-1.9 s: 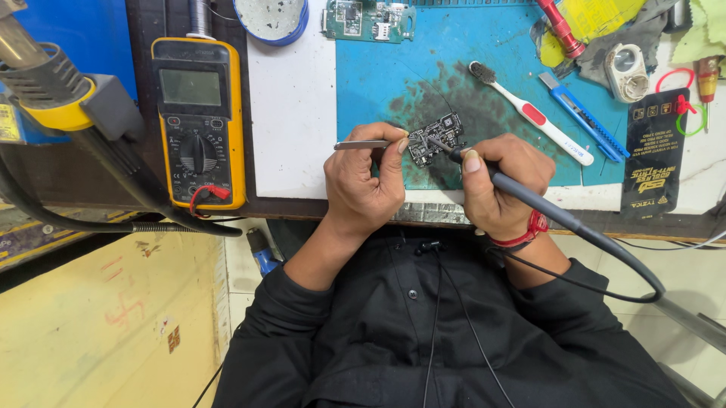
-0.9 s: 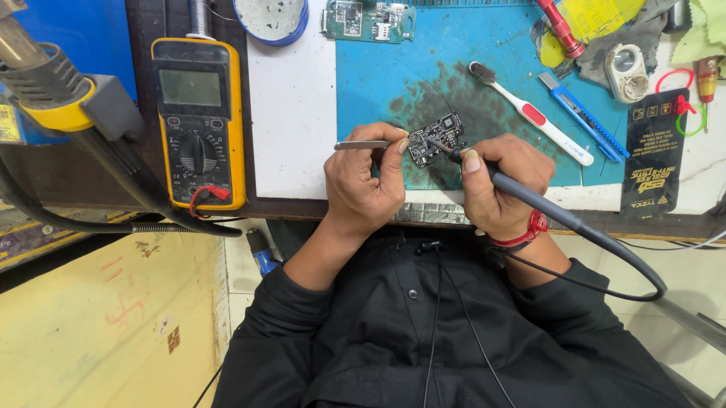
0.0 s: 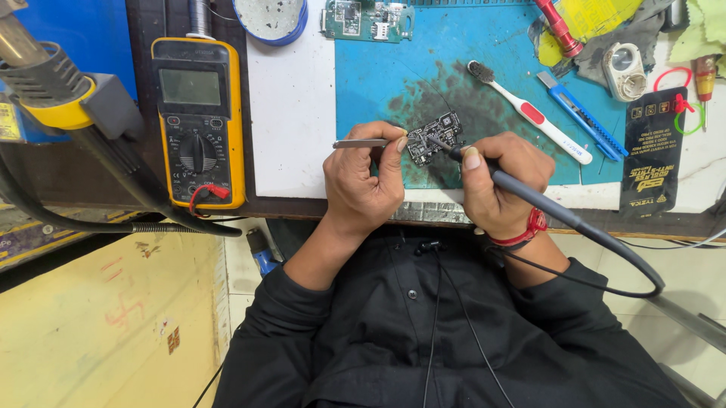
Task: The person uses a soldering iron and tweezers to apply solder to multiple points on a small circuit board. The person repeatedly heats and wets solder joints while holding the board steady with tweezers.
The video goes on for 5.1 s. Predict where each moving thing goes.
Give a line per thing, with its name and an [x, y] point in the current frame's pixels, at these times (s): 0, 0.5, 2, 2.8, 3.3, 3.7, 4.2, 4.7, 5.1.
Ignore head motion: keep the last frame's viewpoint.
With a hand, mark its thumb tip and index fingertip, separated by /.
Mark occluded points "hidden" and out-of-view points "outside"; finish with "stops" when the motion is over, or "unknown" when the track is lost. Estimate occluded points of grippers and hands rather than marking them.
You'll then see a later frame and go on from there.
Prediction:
grey soldering iron: [517, 188] [517, 187] [462, 179] [501, 208] stops
right hand: [468, 147]/[473, 156] [467, 148]/[473, 156] [423, 165]/[447, 127] [457, 170]/[464, 166] [453, 165]/[462, 162] stops

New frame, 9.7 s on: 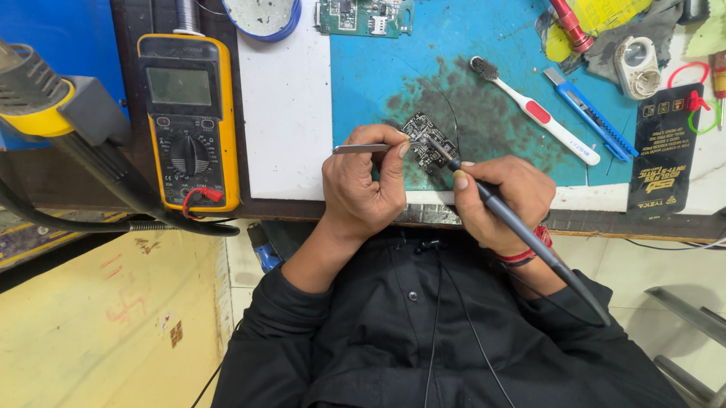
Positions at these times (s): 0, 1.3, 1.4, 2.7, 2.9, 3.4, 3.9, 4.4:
grey soldering iron: [500, 209] [501, 206] [501, 206] [501, 212] [500, 212] [500, 210] [470, 202] [492, 203]
right hand: [458, 171]/[470, 169] [459, 168]/[472, 166] [459, 169]/[472, 166] [461, 173]/[473, 173] [462, 172]/[474, 173] [460, 172]/[473, 173] [445, 167]/[449, 153] [459, 172]/[470, 159]

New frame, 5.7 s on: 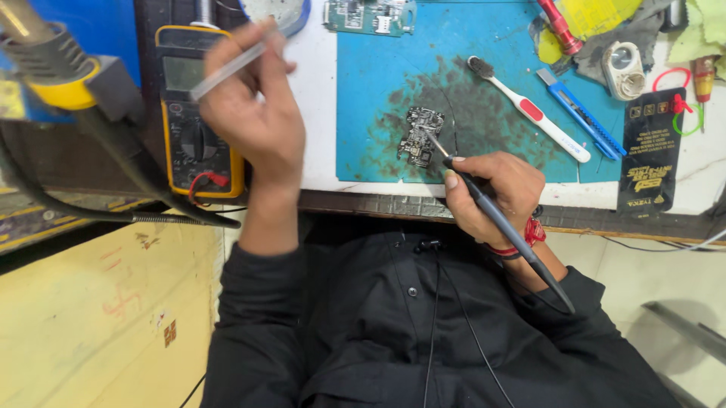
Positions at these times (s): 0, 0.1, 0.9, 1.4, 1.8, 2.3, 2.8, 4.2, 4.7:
grey soldering iron: [485, 204] [485, 202] [485, 202] [498, 197] [494, 201] [491, 202] stops
metal tweezers: [233, 67] [225, 39] [227, 35] [356, 144] [369, 153] stops
left hand: [282, 45]/[273, 32] [265, 19]/[254, 5] [262, 8]/[256, 6] [381, 133]/[373, 127] [400, 143]/[390, 139] stops

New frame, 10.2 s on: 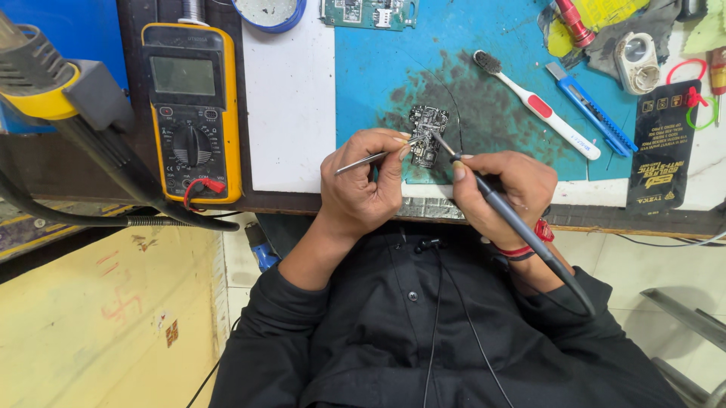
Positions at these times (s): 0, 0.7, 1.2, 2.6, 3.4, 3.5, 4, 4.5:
grey soldering iron: [497, 202] [468, 183] [500, 199] [491, 200] stops
right hand: [457, 166]/[467, 160] [438, 157]/[455, 123] [464, 172]/[472, 159] [453, 172]/[461, 160] stops

